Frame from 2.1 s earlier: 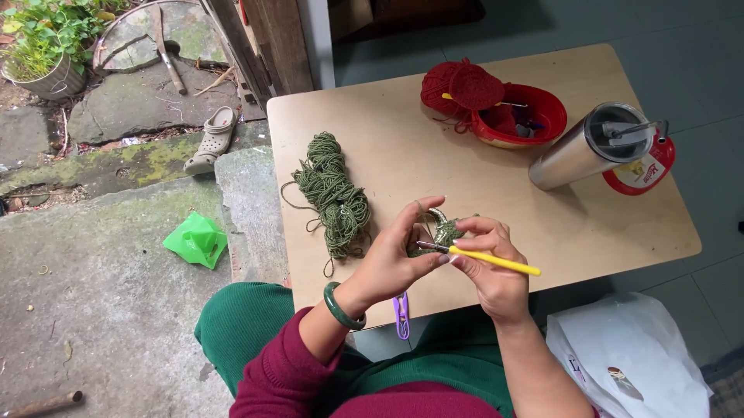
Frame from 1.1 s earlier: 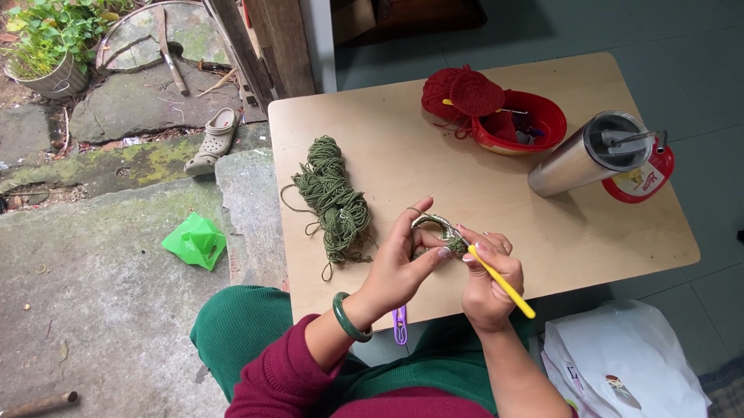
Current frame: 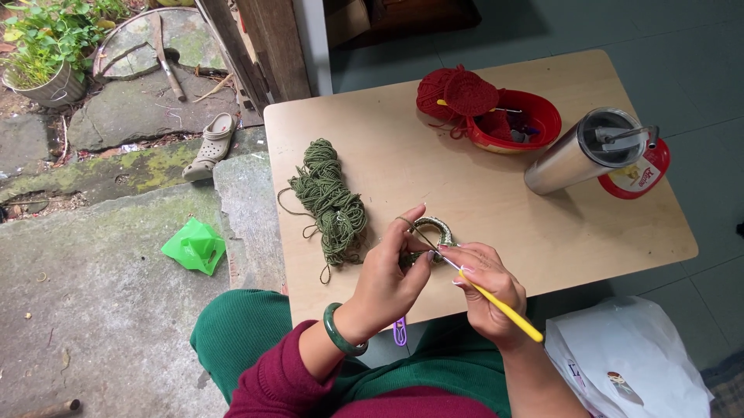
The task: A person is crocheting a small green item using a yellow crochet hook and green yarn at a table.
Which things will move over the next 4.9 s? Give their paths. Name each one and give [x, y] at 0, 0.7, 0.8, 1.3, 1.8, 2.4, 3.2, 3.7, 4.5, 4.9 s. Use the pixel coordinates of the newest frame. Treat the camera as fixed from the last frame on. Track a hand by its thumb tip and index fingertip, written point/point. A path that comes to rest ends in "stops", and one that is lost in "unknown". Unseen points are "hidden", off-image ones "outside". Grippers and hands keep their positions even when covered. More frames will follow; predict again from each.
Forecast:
yellow crochet hook: [488, 296] [488, 301] [490, 300] [507, 293] [508, 292] [494, 303] [504, 261] [497, 277] [495, 318] [510, 285]
green and white crocheted strip: [434, 240] [432, 239] [432, 241] [439, 255] [438, 254] [439, 252] [437, 257] [438, 256] [434, 255] [434, 264]
left hand: [428, 256]/[422, 209] [427, 255]/[416, 211] [428, 251]/[418, 214] [431, 252]/[423, 218] [429, 259]/[420, 228] [436, 263]/[429, 235] [428, 255]/[429, 207] [432, 261]/[429, 205] [455, 279]/[451, 223] [440, 262]/[428, 201]
right hand: [460, 281]/[465, 278] [465, 285]/[470, 282] [467, 288]/[469, 286] [481, 286]/[478, 289] [477, 284]/[479, 281] [471, 282]/[476, 281] [490, 260]/[485, 255] [473, 271]/[470, 264] [478, 290]/[477, 297] [486, 280]/[489, 277]

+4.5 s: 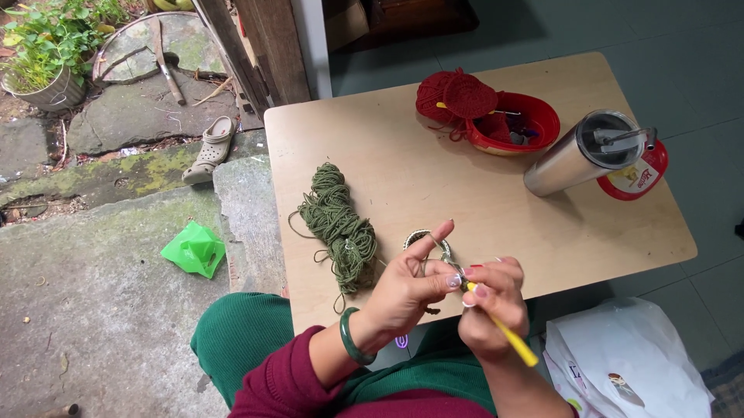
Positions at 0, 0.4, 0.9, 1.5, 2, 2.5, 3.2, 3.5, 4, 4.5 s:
yellow crochet hook: [495, 319] [510, 286] [499, 258] [515, 272] [514, 297] [491, 311] [504, 302] [504, 256] [477, 311] [502, 282]
green and white crocheted strip: [435, 257] [435, 265] [443, 283] [448, 283] [447, 277] [445, 272] [446, 277] [456, 283] [454, 290] [456, 281]
left hand: [455, 281]/[451, 225] [441, 264]/[428, 203] [447, 268]/[434, 205] [438, 270]/[428, 209] [433, 270]/[429, 217] [434, 266]/[427, 218] [435, 266]/[441, 217] [438, 263]/[440, 209] [455, 277]/[443, 227] [435, 254]/[430, 205]
right hand: [479, 291]/[478, 298] [486, 281]/[489, 278] [491, 255]/[486, 249] [498, 275]/[495, 268] [486, 290]/[485, 291] [464, 287]/[471, 285] [482, 288]/[481, 290] [500, 253]/[488, 254] [470, 285]/[468, 289] [477, 272]/[483, 271]

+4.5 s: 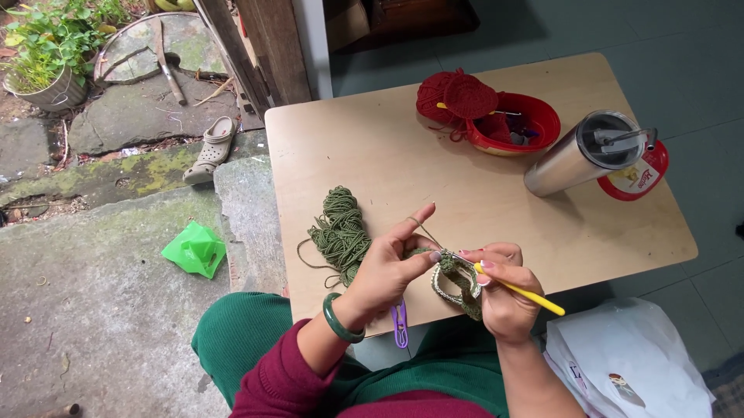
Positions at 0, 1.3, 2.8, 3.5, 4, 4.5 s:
yellow crochet hook: [505, 283] [501, 256] [479, 319] [506, 265] [499, 306] [494, 303]
left hand: [437, 255]/[431, 206] [443, 266]/[447, 218] [442, 277]/[457, 238] [431, 263]/[443, 220] [453, 282]/[450, 280] [454, 279]/[463, 239]
right hand: [479, 273]/[485, 272] [491, 254]/[484, 250] [457, 289]/[460, 291] [499, 263]/[491, 259] [477, 297]/[476, 292] [475, 289]/[474, 290]

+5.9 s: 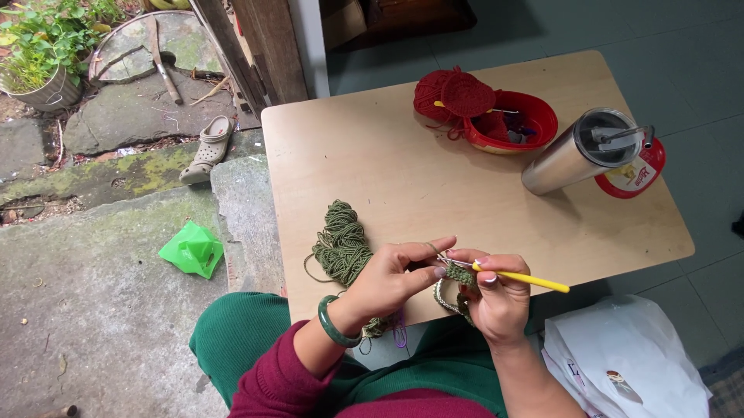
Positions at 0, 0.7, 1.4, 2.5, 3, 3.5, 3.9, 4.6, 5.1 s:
yellow crochet hook: [506, 274] [513, 288] [483, 304] [501, 275] [473, 298] [499, 259] [496, 258] [492, 299] [498, 279]
left hand: [443, 271]/[456, 236] [436, 272]/[446, 271] [432, 260]/[446, 242] [430, 259]/[442, 231] [452, 270]/[449, 226] [428, 258]/[437, 252] [425, 258]/[443, 243] [444, 267]/[455, 253] [445, 265]/[457, 254]
right hand: [492, 272]/[485, 268] [485, 286]/[483, 280] [457, 279]/[459, 277] [474, 267]/[468, 264] [452, 264]/[449, 283] [484, 255]/[475, 254] [485, 254]/[477, 252] [471, 287]/[472, 282] [474, 276]/[478, 269]

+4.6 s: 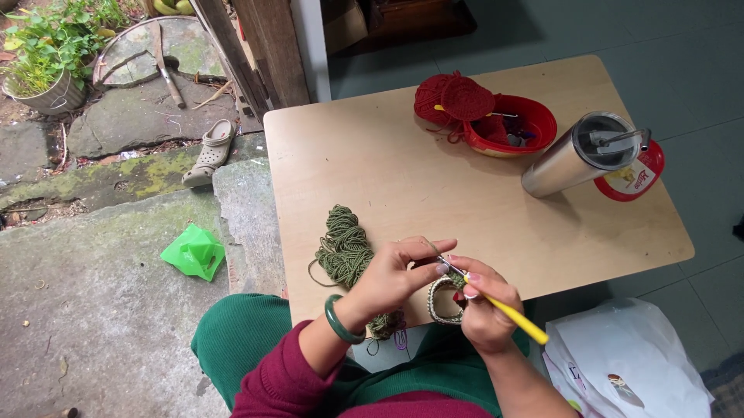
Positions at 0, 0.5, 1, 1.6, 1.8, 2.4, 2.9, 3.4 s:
yellow crochet hook: [493, 301] [498, 281] [498, 287] [511, 272] [503, 250] [490, 243] [442, 175] [451, 214]
green and white crocheted strip: [449, 291] [450, 290] [455, 289] [448, 293] [448, 292] [457, 287] [449, 240] [403, 207]
left hand: [445, 268]/[456, 255] [446, 267]/[458, 256] [449, 274]/[451, 254] [439, 279]/[444, 267] [441, 282]/[450, 266] [434, 252]/[434, 264] [393, 211]/[397, 221] [396, 225]/[399, 228]
right hand: [472, 289]/[473, 284] [475, 278]/[479, 271] [473, 278]/[469, 274] [484, 272]/[477, 269] [493, 251]/[483, 254] [460, 250]/[455, 237] [417, 205]/[419, 201] [411, 224]/[413, 211]

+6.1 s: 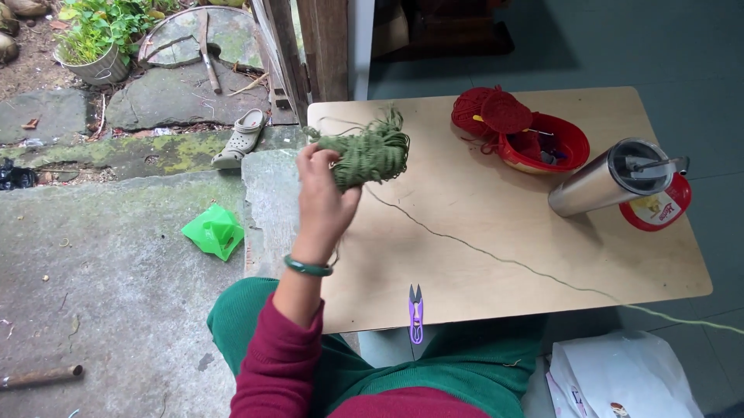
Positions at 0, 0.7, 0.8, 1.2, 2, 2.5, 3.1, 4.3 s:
yellow crochet hook: hidden [509, 196] [505, 204] [511, 228] [505, 251] [506, 265] [505, 281] [511, 274]
green and white crocheted strip: hidden [428, 228] [431, 234] [447, 260] [436, 268] [436, 273] [442, 271] [446, 274]
green yarn skein: [363, 156] [368, 190] stops
left hand: [356, 187]/[338, 158] [413, 234]/[412, 215] [418, 241]/[411, 216] [434, 242]/[437, 244] [451, 249]/[456, 215] [439, 254]/[445, 232] [437, 250]/[449, 233] [457, 269]/[461, 233]

